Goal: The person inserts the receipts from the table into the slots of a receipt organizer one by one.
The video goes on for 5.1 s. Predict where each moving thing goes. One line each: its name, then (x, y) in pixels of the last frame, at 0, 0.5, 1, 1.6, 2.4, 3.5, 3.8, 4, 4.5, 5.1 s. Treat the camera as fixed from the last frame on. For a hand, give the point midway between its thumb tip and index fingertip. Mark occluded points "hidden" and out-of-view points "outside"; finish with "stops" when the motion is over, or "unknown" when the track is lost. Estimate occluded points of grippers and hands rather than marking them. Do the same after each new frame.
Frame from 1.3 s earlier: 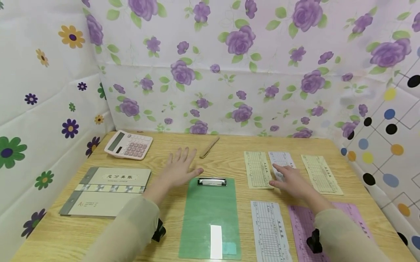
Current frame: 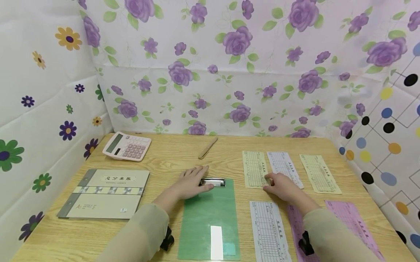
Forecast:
yellow receipt: (255, 169) (250, 174) (249, 176) (249, 176) (254, 170) (257, 171) (257, 181) (255, 185) (244, 202) (227, 204)
right hand: (260, 180) (262, 179) (264, 174) (260, 174) (263, 170) (270, 168) (269, 175) (266, 178) (253, 190) (237, 189)

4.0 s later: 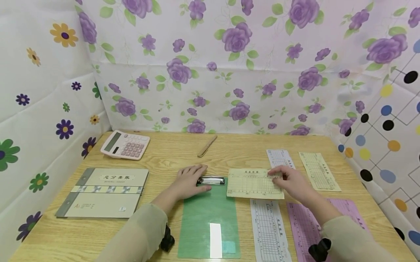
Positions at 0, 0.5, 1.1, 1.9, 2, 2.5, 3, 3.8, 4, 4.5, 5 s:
yellow receipt: (255, 183) (244, 200) (227, 202) (208, 203) (207, 203) (204, 203) (203, 202) (200, 196) stops
left hand: (207, 175) (212, 177) (207, 180) (197, 182) stops
right hand: (266, 176) (252, 188) (237, 188) (218, 188) (217, 188) (215, 186) (213, 187) (212, 184) (211, 183) (218, 181) (250, 185)

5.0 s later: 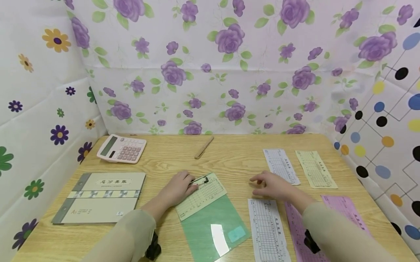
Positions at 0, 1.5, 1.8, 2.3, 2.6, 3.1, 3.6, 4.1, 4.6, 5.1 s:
white receipt: (268, 230) (265, 224) (265, 220) (262, 213) (258, 209) (256, 201) (263, 199) (263, 194) (243, 200) (235, 205)
right hand: (248, 185) (260, 196) (259, 194) (255, 185) (257, 183) (253, 177) (254, 177) (249, 171) (224, 179) (215, 188)

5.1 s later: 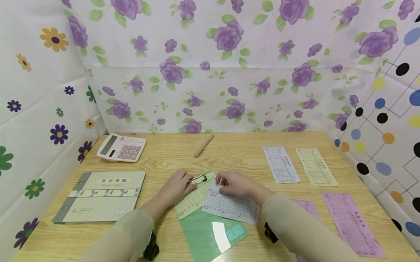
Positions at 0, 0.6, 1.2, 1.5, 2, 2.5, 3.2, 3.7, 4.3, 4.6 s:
white receipt: (232, 203) (229, 202) (227, 201) (221, 201) (210, 200) (207, 201) (203, 200) (197, 195) stops
right hand: (215, 186) (221, 189) (226, 204) (222, 203) (212, 202) (215, 196) (207, 197) (204, 193) (209, 189) (232, 179)

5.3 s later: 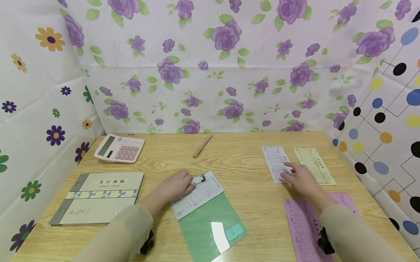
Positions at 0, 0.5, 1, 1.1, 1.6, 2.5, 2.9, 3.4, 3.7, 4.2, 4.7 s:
white receipt: (279, 164) (279, 164) (280, 164) (279, 164) (281, 164) (278, 158) (272, 156) (255, 161) (244, 171) (232, 196) (222, 203)
right hand: (278, 167) (284, 171) (286, 173) (286, 173) (286, 173) (287, 164) (283, 160) (268, 163) (257, 170) (245, 185) (235, 189)

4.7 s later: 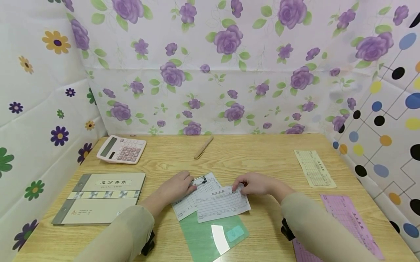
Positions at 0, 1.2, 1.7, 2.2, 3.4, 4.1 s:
white receipt: (222, 204) (205, 206) (202, 204) (199, 200) (198, 196) (199, 197)
right hand: (235, 190) (214, 186) (209, 189) (206, 187) (216, 181) (260, 171)

